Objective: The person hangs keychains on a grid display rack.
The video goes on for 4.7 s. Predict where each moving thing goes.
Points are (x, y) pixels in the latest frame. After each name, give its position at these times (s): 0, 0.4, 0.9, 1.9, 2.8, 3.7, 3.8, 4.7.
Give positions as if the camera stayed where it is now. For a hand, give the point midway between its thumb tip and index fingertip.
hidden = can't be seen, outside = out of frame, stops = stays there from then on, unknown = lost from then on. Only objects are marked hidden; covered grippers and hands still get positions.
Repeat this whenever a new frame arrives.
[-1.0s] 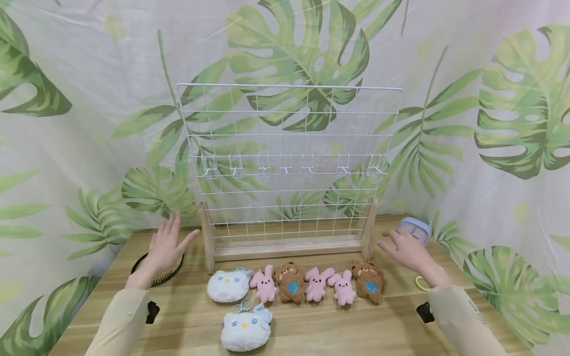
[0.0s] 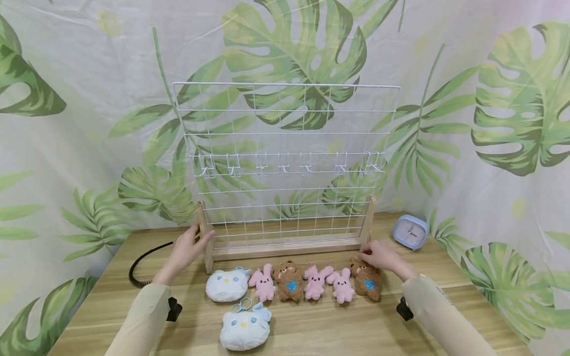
brown bear plush keychain: (367, 280) (367, 280) (367, 283) (367, 284) (370, 284) (376, 233) (379, 229) (380, 199)
left hand: (199, 225) (200, 235) (200, 235) (201, 236) (202, 234) stops
right hand: (347, 256) (349, 259) (350, 259) (351, 260) (364, 250) (373, 201) (375, 195) (376, 168)

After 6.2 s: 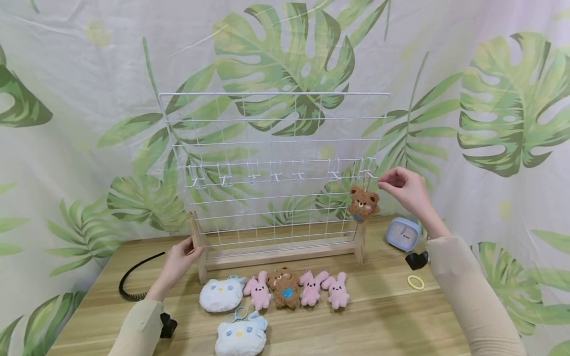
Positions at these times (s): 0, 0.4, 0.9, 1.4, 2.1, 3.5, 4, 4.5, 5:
pink bunny plush keychain: (337, 292) (337, 292) (337, 292) (337, 292) (338, 291) (337, 253) (337, 221) (336, 205) (334, 207)
right hand: (368, 182) (360, 222) (324, 259) (319, 266) (322, 264) (334, 221) (334, 187) (331, 172) (329, 174)

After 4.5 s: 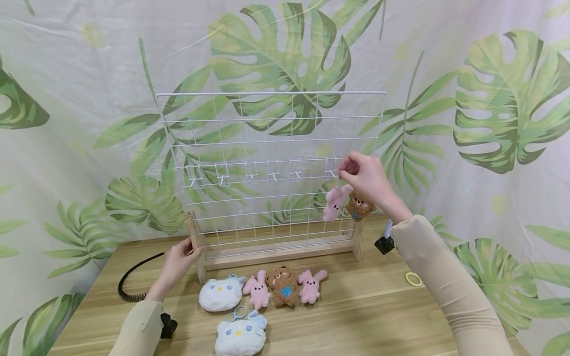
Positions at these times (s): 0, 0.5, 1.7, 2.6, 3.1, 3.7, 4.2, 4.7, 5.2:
pink bunny plush keychain: (310, 287) (310, 287) (310, 287) (310, 287) (310, 287) (309, 287) (310, 289) (312, 289) (311, 265)
right hand: (329, 171) (326, 173) (318, 238) (293, 264) (295, 263) (297, 263) (302, 256) (305, 253) (304, 238)

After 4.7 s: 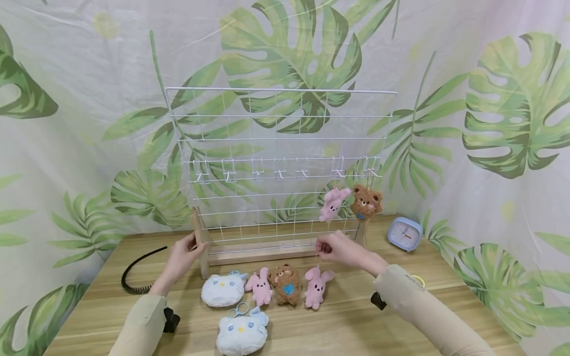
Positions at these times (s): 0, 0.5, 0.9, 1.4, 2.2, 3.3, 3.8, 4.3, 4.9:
pink bunny plush keychain: (315, 288) (315, 264) (312, 238) (306, 212) (302, 208) stops
right hand: (309, 252) (309, 237) (306, 201) (298, 178) (295, 170) (289, 241) (274, 256) (273, 267) (271, 269)

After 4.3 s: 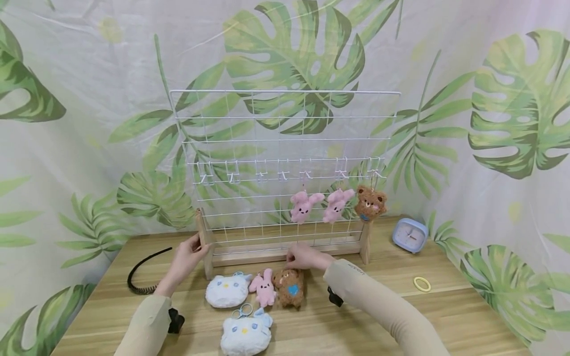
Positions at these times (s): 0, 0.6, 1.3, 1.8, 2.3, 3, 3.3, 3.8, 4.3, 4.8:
brown bear plush keychain: (290, 289) (288, 295) (288, 295) (290, 297) (285, 255) (283, 227) (284, 220) (286, 213) (279, 212) (277, 211)
right hand: (277, 268) (275, 270) (275, 264) (280, 253) (280, 232) (278, 191) (277, 177) (277, 172) (277, 174) (280, 196)

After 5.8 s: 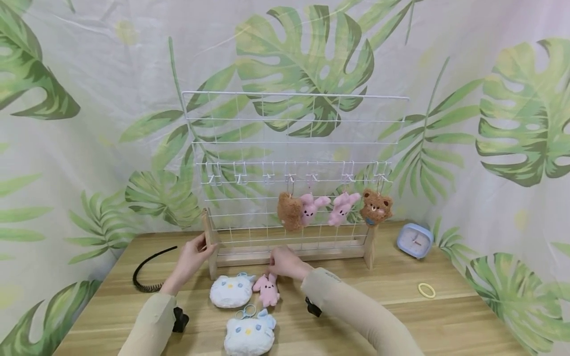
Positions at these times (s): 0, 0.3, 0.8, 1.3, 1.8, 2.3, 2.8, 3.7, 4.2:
pink bunny plush keychain: (268, 291) (265, 288) (265, 291) (264, 293) (269, 253) (270, 210) stops
right hand: (261, 268) (263, 266) (263, 268) (263, 253) (262, 223) (259, 177) (262, 172) (254, 230) (240, 264)

